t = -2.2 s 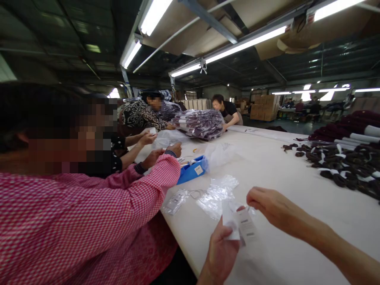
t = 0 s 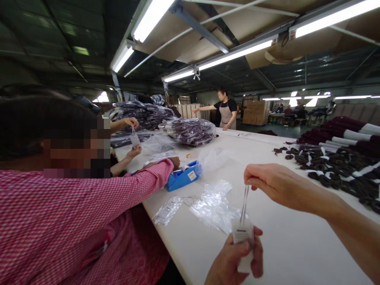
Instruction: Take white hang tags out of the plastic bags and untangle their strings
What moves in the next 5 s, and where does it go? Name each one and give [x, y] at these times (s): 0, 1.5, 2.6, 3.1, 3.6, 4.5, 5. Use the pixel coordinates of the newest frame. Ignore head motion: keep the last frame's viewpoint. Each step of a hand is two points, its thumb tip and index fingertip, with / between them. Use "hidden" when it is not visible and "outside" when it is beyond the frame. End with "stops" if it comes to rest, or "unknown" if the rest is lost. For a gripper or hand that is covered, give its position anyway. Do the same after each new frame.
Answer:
white hang tags on a string: [243, 241] [253, 246] [247, 240] [242, 233] [245, 231] [251, 242] [306, 283]
left hand: [249, 246]/[261, 233] [245, 255]/[244, 232] [240, 238]/[245, 235] [234, 235]/[236, 231] [234, 237]/[237, 232] [245, 249]/[244, 247] [288, 275]/[295, 275]
right hand: [249, 180]/[253, 189] [269, 252]/[260, 230] [271, 255]/[259, 242] [288, 220]/[279, 212] [287, 238]/[282, 241] [284, 248]/[283, 258] [297, 243]/[301, 259]

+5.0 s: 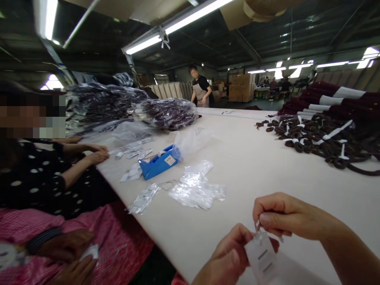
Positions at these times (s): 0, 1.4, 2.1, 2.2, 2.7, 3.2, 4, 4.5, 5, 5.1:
white hang tags on a string: [261, 257] [227, 224] [238, 236] [243, 242] [242, 234] [236, 228] [224, 221] [227, 224] [224, 220] [227, 220]
left hand: [243, 257]/[254, 249] [227, 233]/[224, 227] [247, 236]/[242, 228] [242, 240]/[249, 216] [246, 245]/[254, 245] [237, 231]/[240, 241] [218, 232]/[217, 211] [219, 225]/[228, 222] [222, 224]/[230, 222] [221, 218]/[228, 211]
right hand: [257, 220]/[261, 233] [254, 209]/[263, 220] [247, 217]/[252, 228] [246, 214]/[250, 224] [254, 201]/[256, 207] [248, 219]/[236, 200] [236, 218]/[232, 222] [236, 220]/[231, 222] [236, 223]/[232, 227] [237, 220]/[233, 224]

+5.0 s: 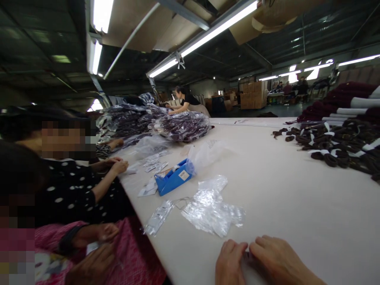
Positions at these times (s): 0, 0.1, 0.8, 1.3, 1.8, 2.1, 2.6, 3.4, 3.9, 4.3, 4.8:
white hang tags on a string: [247, 252] [250, 253] [262, 218] [273, 205] [282, 215] [282, 227] [286, 243] [289, 237] [287, 250] [285, 250] [283, 255]
small clear plastic bag: hidden hidden [235, 217] [228, 221] [251, 247] [255, 267] [257, 277] [261, 282] [262, 280] [263, 282] [260, 280]
left hand: [245, 257]/[254, 255] [243, 249]/[251, 241] [233, 215]/[233, 223] [224, 196]/[232, 206] [250, 237]/[249, 243] [252, 244]/[253, 254] [256, 247]/[263, 261] [258, 264]/[257, 270] [261, 268]/[260, 272] [260, 267]/[261, 271] [258, 253]/[264, 264]
right hand: [262, 256]/[258, 262] [263, 252]/[259, 257] [267, 220]/[273, 230] [277, 210]/[279, 221] [287, 219]/[292, 230] [288, 229]/[288, 240] [289, 246]/[285, 255] [292, 241]/[281, 238] [292, 253]/[285, 257] [291, 255]/[287, 261] [289, 259]/[280, 256]

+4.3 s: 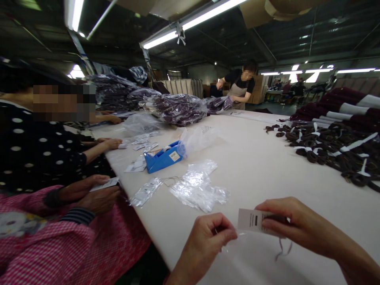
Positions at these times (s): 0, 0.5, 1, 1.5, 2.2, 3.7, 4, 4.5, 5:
white hang tags on a string: [258, 221] [255, 225] [258, 209] [254, 217] [255, 230] [235, 220] [235, 227] [226, 245] [169, 262]
small clear plastic bag: [235, 246] [233, 244] [235, 246] [237, 244] [238, 244] [232, 241] [231, 242] [223, 256] [166, 269]
left hand: [235, 234]/[235, 238] [234, 224]/[238, 233] [235, 233]/[234, 236] [237, 236]/[237, 239] [235, 230]/[238, 238] [235, 227]/[233, 213] [232, 227]/[230, 215] [228, 232]/[223, 214] [172, 236]/[165, 218]
right hand: [262, 225]/[258, 229] [260, 228]/[252, 226] [264, 212]/[253, 205] [261, 219]/[250, 215] [263, 227]/[251, 229] [243, 205]/[252, 224] [242, 211]/[253, 229] [232, 241]/[226, 215] [177, 242]/[187, 244]

